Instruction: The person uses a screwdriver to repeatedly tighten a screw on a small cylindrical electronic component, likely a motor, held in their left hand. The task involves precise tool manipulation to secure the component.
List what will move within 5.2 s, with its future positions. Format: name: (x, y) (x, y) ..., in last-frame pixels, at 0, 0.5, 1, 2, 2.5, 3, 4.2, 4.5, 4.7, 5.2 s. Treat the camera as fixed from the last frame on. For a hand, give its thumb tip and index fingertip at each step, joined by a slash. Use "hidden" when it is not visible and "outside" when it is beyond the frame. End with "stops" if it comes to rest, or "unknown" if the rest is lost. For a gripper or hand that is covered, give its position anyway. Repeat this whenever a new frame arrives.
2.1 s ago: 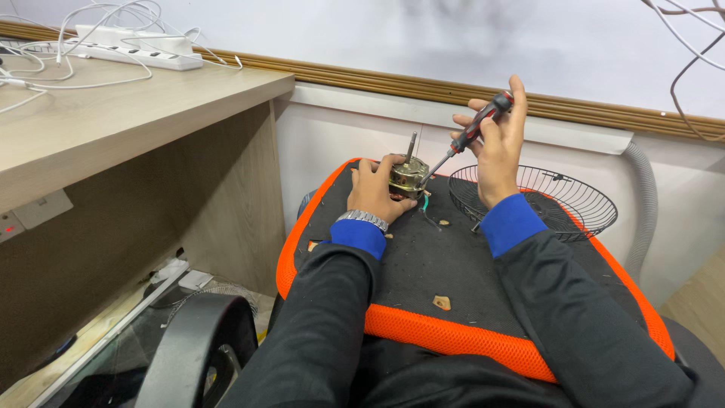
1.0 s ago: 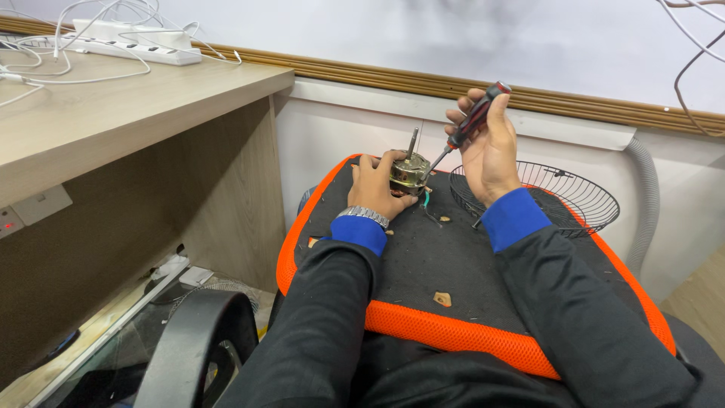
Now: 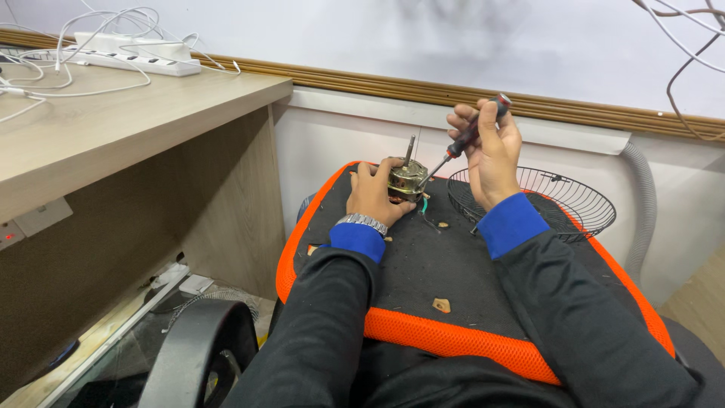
right hand: (491, 106)/(480, 106) (502, 99)/(482, 107) (521, 94)/(486, 109) (531, 107)/(481, 105) (528, 101)/(486, 102) (511, 102)/(483, 108) (516, 103)/(483, 109) (527, 103)/(485, 101) (512, 102)/(481, 104) (491, 108)/(499, 95)

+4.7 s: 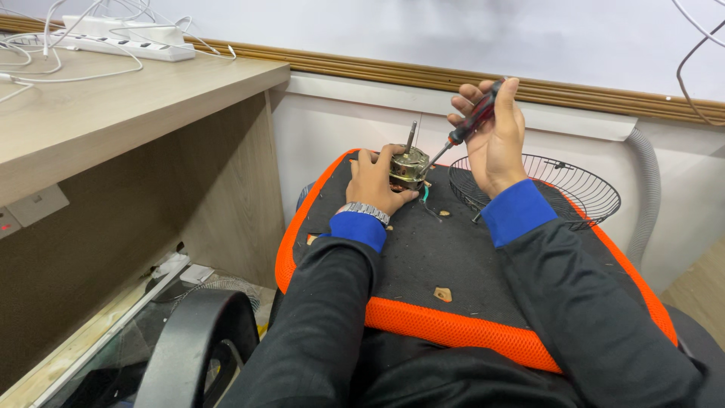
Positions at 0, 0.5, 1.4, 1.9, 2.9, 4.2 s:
right hand: (517, 86)/(485, 89) (496, 93)/(504, 80) (469, 105)/(498, 65) (475, 98)/(504, 66) (461, 100)/(489, 61) (483, 97)/(497, 58)

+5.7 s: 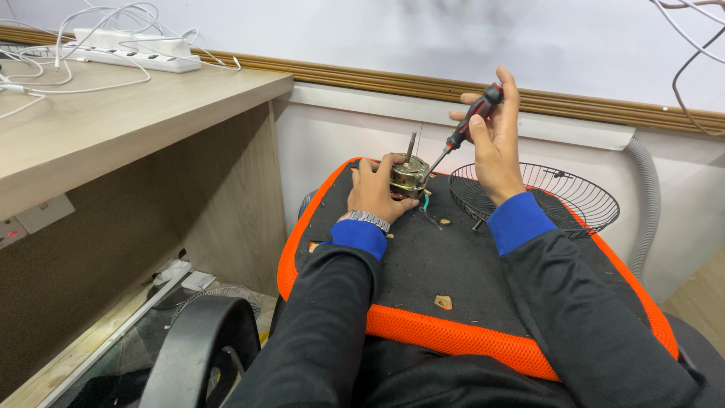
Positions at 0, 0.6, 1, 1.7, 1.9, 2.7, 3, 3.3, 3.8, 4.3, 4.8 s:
right hand: (472, 113)/(501, 67) (475, 107)/(495, 69) (488, 107)/(503, 69) (482, 103)/(499, 78) (469, 116)/(496, 79) (475, 116)/(512, 75) (483, 105)/(534, 76) (473, 110)/(519, 77) (466, 111)/(506, 72) (487, 106)/(515, 60) (474, 108)/(510, 69)

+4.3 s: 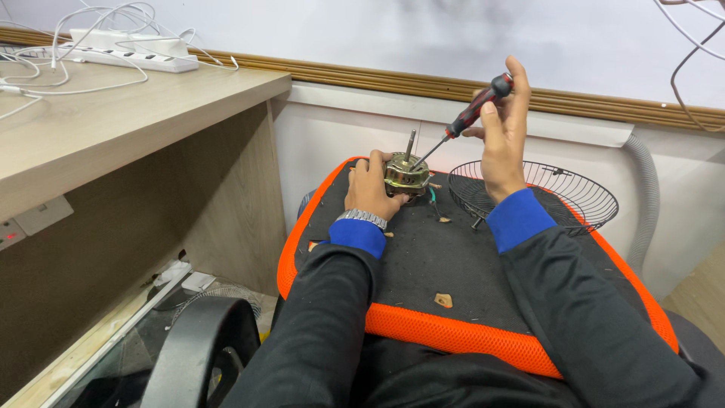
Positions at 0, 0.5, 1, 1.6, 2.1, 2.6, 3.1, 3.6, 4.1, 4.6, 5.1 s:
red and black screwdriver: (460, 125) (459, 124) (476, 130) (462, 129) (456, 126) (461, 124) (459, 128) (461, 129) (466, 126) (463, 124) (465, 129)
left hand: (407, 200)/(388, 158) (407, 199)/(388, 158) (403, 194)/(387, 158) (403, 196)/(388, 159) (405, 198)/(390, 159) (408, 198)/(383, 153) (404, 200)/(400, 153) (407, 200)/(393, 153) (410, 205)/(399, 157) (413, 202)/(402, 155) (417, 186)/(400, 155)
right hand: (485, 103)/(513, 58) (472, 106)/(507, 66) (489, 114)/(542, 77) (469, 112)/(515, 74) (475, 109)/(506, 64) (478, 112)/(512, 69) (466, 108)/(504, 70) (483, 103)/(515, 63) (487, 112)/(526, 68) (473, 107)/(516, 66) (477, 102)/(516, 69)

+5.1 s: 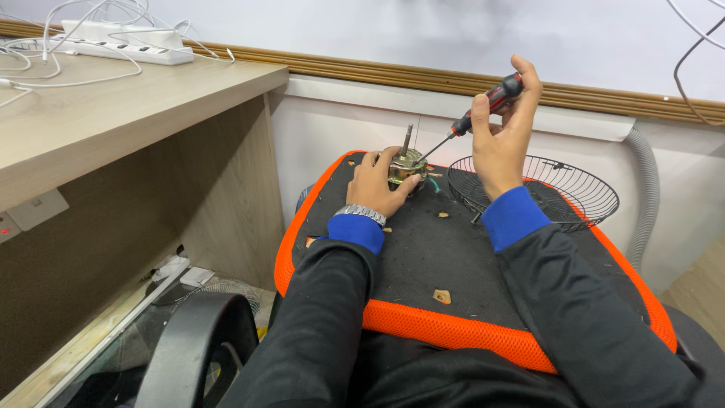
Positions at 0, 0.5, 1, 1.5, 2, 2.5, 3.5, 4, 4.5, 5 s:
red and black screwdriver: (466, 124) (464, 122) (465, 123) (467, 125) (465, 120) (464, 121) (471, 127) (458, 127) (463, 121) (484, 122)
left hand: (417, 181)/(399, 149) (416, 181)/(397, 151) (416, 181)/(399, 151) (416, 181)/(398, 151) (418, 181)/(400, 152) (417, 181)/(398, 152) (417, 180)/(398, 149) (417, 182)/(397, 149) (417, 184)/(400, 151) (416, 191)/(388, 140)
right hand: (478, 96)/(518, 62) (487, 108)/(523, 62) (483, 109)/(519, 60) (478, 102)/(518, 66) (492, 95)/(524, 60) (484, 106)/(526, 63) (493, 103)/(536, 72) (476, 111)/(514, 75) (471, 106)/(528, 73) (500, 108)/(556, 78)

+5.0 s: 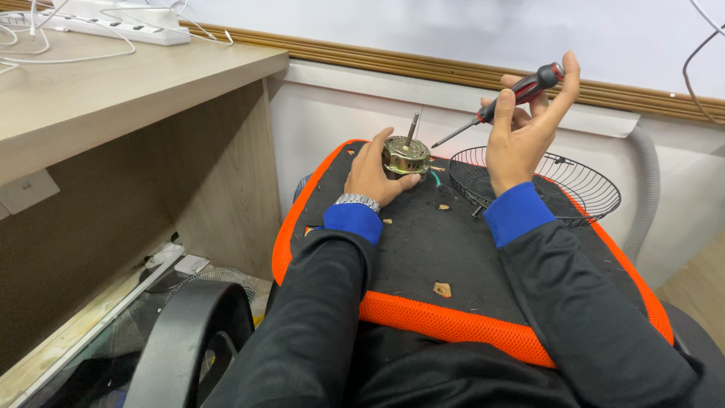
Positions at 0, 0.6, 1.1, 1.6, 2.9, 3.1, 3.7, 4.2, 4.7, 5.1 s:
red and black screwdriver: (491, 111) (485, 110) (469, 108) (472, 105) (475, 110) (477, 109) (476, 114) (475, 112) stops
left hand: (417, 181)/(390, 127) (417, 182)/(398, 143) (413, 180)/(394, 145) (398, 152)/(371, 127) (416, 178)/(383, 139) (409, 186)/(378, 142) (415, 186)/(379, 138) (372, 104)/(379, 133) (420, 182)/(381, 137) (415, 185)/(382, 140)
right hand: (508, 96)/(568, 66) (500, 93)/(563, 62) (489, 91)/(536, 50) (493, 91)/(531, 49) (493, 83)/(533, 48) (500, 93)/(540, 52) (490, 85)/(539, 49) (502, 96)/(542, 54) (497, 88)/(542, 52) (484, 96)/(533, 53)

